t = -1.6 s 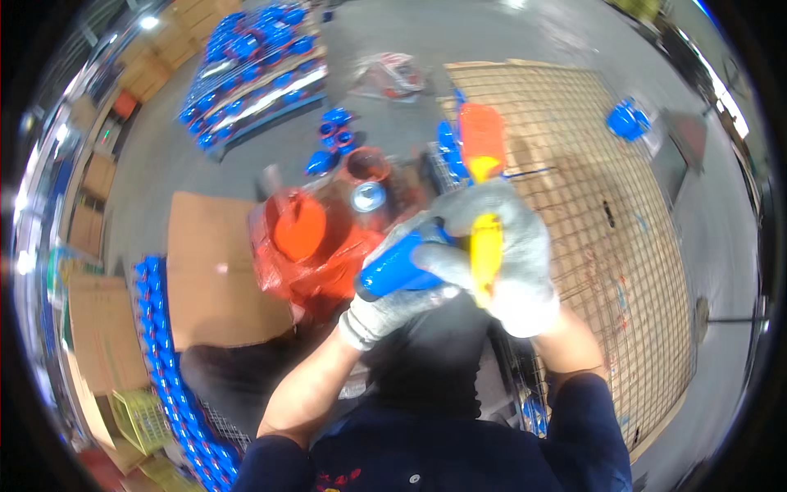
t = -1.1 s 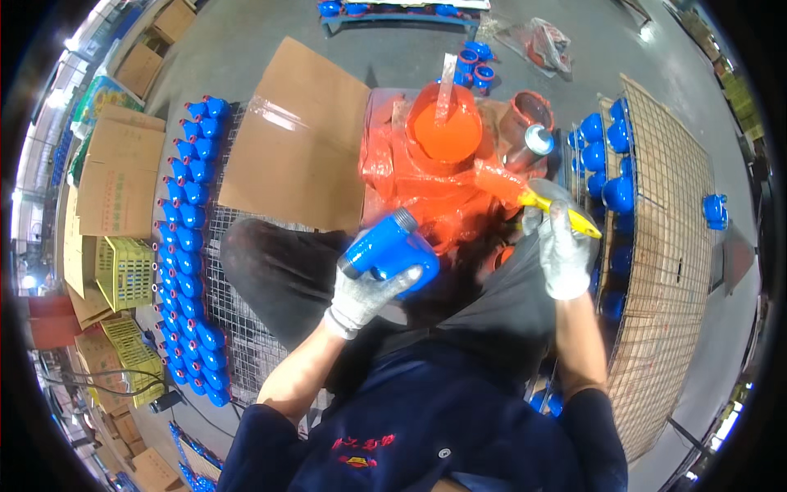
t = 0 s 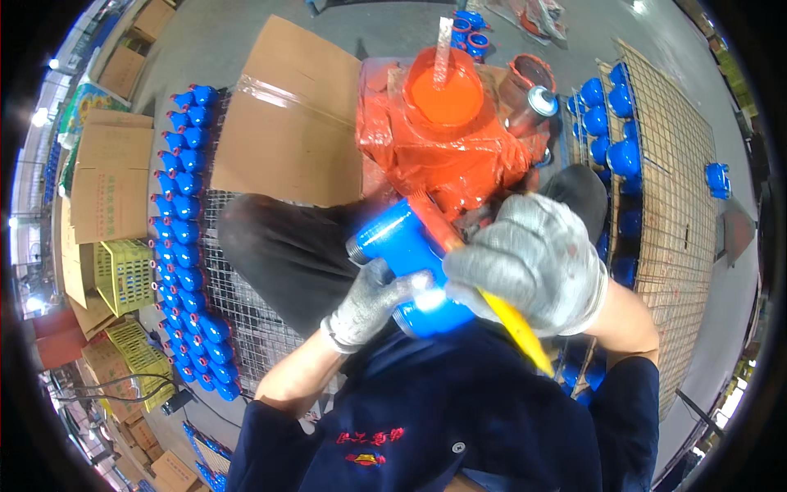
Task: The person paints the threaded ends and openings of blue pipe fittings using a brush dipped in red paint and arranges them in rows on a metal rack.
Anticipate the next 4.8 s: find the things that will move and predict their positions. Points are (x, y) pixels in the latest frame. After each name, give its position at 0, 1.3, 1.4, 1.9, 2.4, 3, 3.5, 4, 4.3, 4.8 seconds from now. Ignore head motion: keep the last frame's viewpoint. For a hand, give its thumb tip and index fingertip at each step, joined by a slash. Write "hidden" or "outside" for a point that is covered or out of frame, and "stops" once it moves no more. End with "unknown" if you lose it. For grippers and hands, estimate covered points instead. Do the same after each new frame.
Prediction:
yellow-handled paint brush: (477, 280) (528, 125) (497, 126) (485, 129) (620, 136) (588, 183) (525, 221) (539, 169) (590, 145) (539, 151)
blue pipe fitting: (412, 268) (303, 205) (326, 167) (321, 121) (447, 238) (456, 262) (381, 176) (387, 187) (411, 215) (429, 246)
left hand: (426, 278)/(430, 251) (294, 170)/(368, 151) (274, 148)/(367, 121) (298, 128)/(343, 115) (435, 238)/(456, 225) (441, 256)/(468, 238) (388, 185)/(395, 161) (348, 173)/(420, 173) (437, 239)/(405, 197) (453, 266)/(432, 216)
right hand: (461, 284)/(466, 256) (519, 139)/(517, 122) (496, 136)/(487, 123) (492, 137)/(482, 130) (561, 158)/(576, 125) (547, 210)/(556, 193) (515, 248)/(523, 227) (543, 195)/(546, 176) (602, 143)/(585, 126) (519, 171)/(510, 150)

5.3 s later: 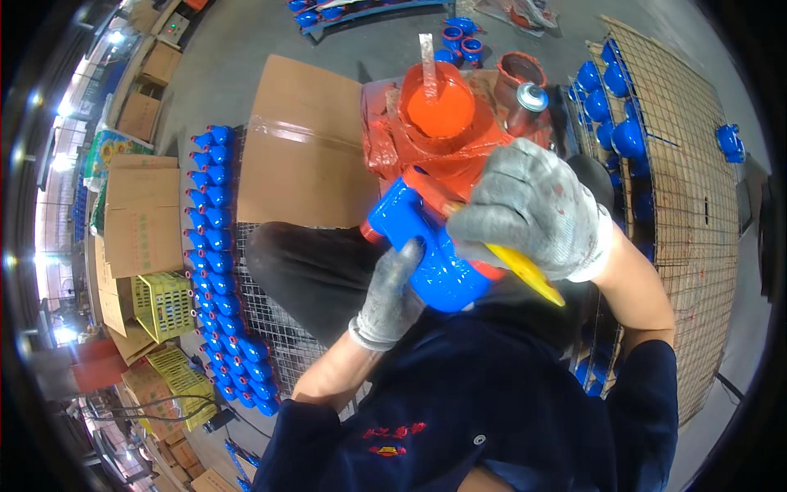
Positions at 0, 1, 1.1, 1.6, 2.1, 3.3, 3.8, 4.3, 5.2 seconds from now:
yellow-handled paint brush: (482, 241) (510, 137) (464, 163) (445, 196) (492, 169) (705, 163) (747, 172) (739, 188) (518, 123)
blue pipe fitting: (428, 246) (311, 245) (316, 248) (320, 261) (202, 314) hidden hidden hidden (249, 328)
blue pipe fitting: (728, 143) (728, 143) (728, 143) (728, 143) (728, 143) (728, 143) (728, 143) (733, 179) (407, 226)
left hand: (413, 246)/(450, 228) (317, 219)/(354, 198) (337, 227)/(375, 206) (364, 254)/(394, 221) (235, 313)/(238, 287) (328, 208)/(294, 193) (253, 263)/(223, 263) (225, 245)/(198, 236) (368, 219)/(438, 208)
right hand: (478, 238)/(467, 220) (508, 160)/(512, 145) (474, 191)/(464, 177) (462, 214)/(435, 208) (486, 176)/(480, 167) (695, 156)/(692, 144) (738, 164)/(735, 165) (740, 186)/(745, 181) (504, 132)/(504, 99)

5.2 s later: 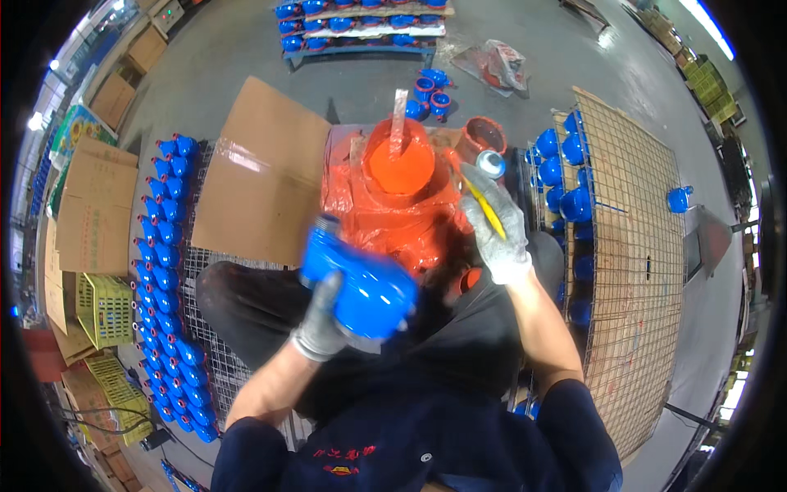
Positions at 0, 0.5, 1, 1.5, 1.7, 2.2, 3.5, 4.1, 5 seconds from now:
yellow-handled paint brush: (475, 194) (429, 198) (481, 223) (486, 249) (491, 265) (460, 281) (457, 199) (489, 211) (466, 265)
blue pipe fitting: (360, 280) (290, 235) (336, 256) (382, 311) (384, 312) (361, 329) (312, 219) (400, 329) (335, 242)
left hand: (327, 274)/(390, 266) (246, 222)/(295, 207) (361, 273)/(343, 232) (398, 331)/(395, 281) (405, 337)/(397, 293) (333, 280)/(417, 309) (337, 237)/(308, 201) (388, 320)/(410, 320) (308, 239)/(345, 224)
right hand: (460, 201)/(466, 171) (429, 197)/(421, 189) (464, 221)/(471, 206) (468, 269)/(456, 251) (458, 292)/(456, 276) (461, 309)/(454, 290) (456, 210)/(453, 196) (463, 232)/(463, 195) (463, 289)/(462, 266)

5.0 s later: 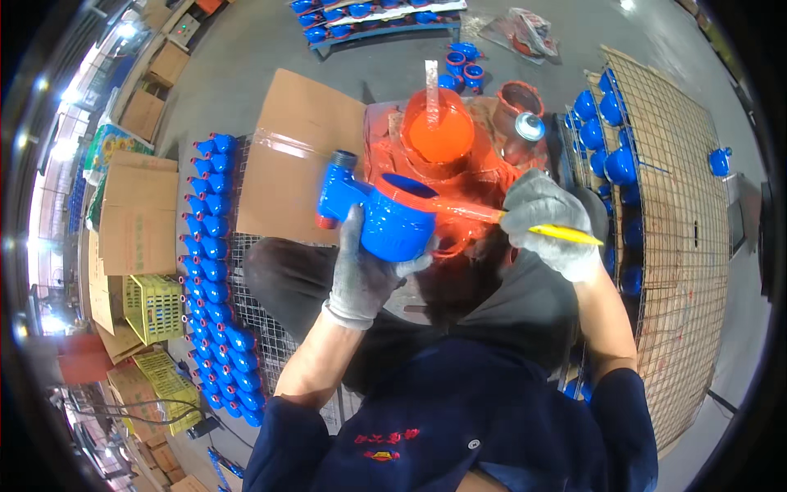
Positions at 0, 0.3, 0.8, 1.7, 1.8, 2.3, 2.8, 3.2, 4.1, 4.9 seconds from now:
yellow-handled paint brush: (510, 220) (516, 189) (485, 161) (489, 210) (507, 198) (521, 169) (543, 167) (524, 144) (719, 173) (710, 155)
blue pipe fitting: (379, 212) (380, 223) (428, 277) (412, 270) (394, 280) (339, 250) (204, 290) (230, 308) hidden hidden
blue pipe fitting: (719, 161) (719, 161) (719, 161) (719, 161) (719, 161) (719, 161) (719, 161) (719, 161) (719, 161) (691, 142)
left hand: (349, 206)/(387, 193) (346, 212)/(409, 205) (444, 290)/(424, 245) (370, 244)/(442, 250) (373, 250)/(435, 263) (333, 226)/(384, 216) (235, 286)/(231, 274) (256, 305)/(234, 318) (364, 156)/(341, 136) (451, 168)/(436, 135)
right hand: (509, 247)/(506, 221) (519, 215)/(518, 198) (483, 183)/(464, 157) (498, 237)/(487, 222) (506, 230)/(504, 214) (522, 189)/(527, 175) (543, 179)/(545, 173) (520, 153)/(523, 150) (711, 170)/(710, 159) (688, 158)/(700, 147)

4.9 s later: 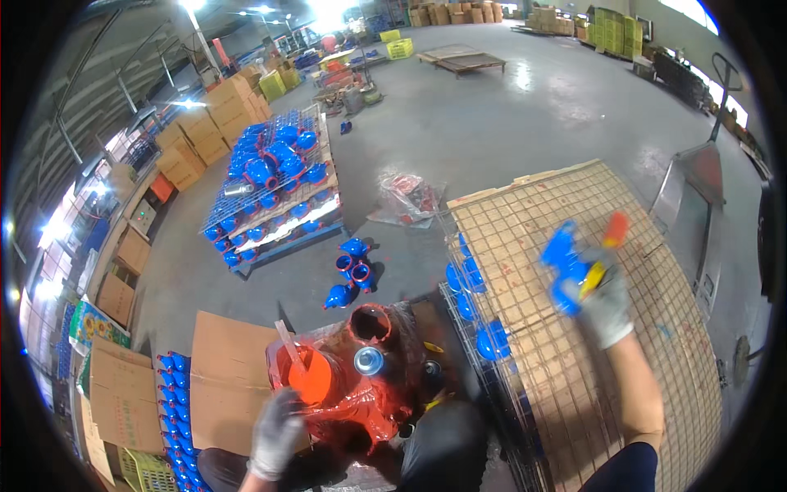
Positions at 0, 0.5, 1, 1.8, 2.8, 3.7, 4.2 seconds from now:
yellow-handled paint brush: (601, 258) (338, 443) (288, 479) outside (327, 404) (289, 446) (272, 457)
blue pipe fitting: (567, 267) (312, 481) outside outside (179, 479) (248, 465) outside
left hand: (292, 425)/(283, 397) (278, 484)/(332, 444) outside/(284, 479) outside/(303, 491) (180, 471)/(186, 457) (267, 466)/(230, 448) outside
right hand: (569, 289)/(583, 261) (332, 474)/(322, 445) (284, 486)/(285, 472) outside (329, 411)/(319, 404) (292, 448)/(279, 444) (280, 468)/(255, 452)

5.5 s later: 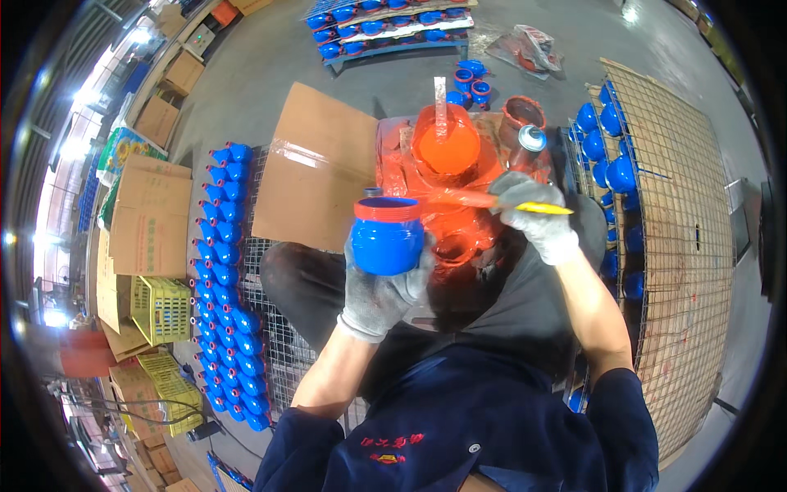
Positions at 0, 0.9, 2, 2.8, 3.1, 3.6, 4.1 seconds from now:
yellow-handled paint brush: (498, 203) (477, 179) (525, 171) (460, 240) (464, 217) (540, 183) (545, 147)
blue pipe fitting: (387, 234) (429, 267) (419, 254) (417, 257) (414, 254) (269, 260) (256, 290)
left hand: (353, 224)/(412, 216) (446, 287)/(426, 253) (400, 257)/(425, 243) (418, 259)/(418, 244) (371, 246)/(420, 236) (248, 278)/(278, 241) (267, 283)/(251, 288)
right hand: (502, 221)/(500, 206) (456, 208)/(460, 187) (518, 185)/(515, 169) (456, 244)/(451, 232) (468, 232)/(456, 212) (511, 184)/(510, 172) (546, 153)/(543, 138)

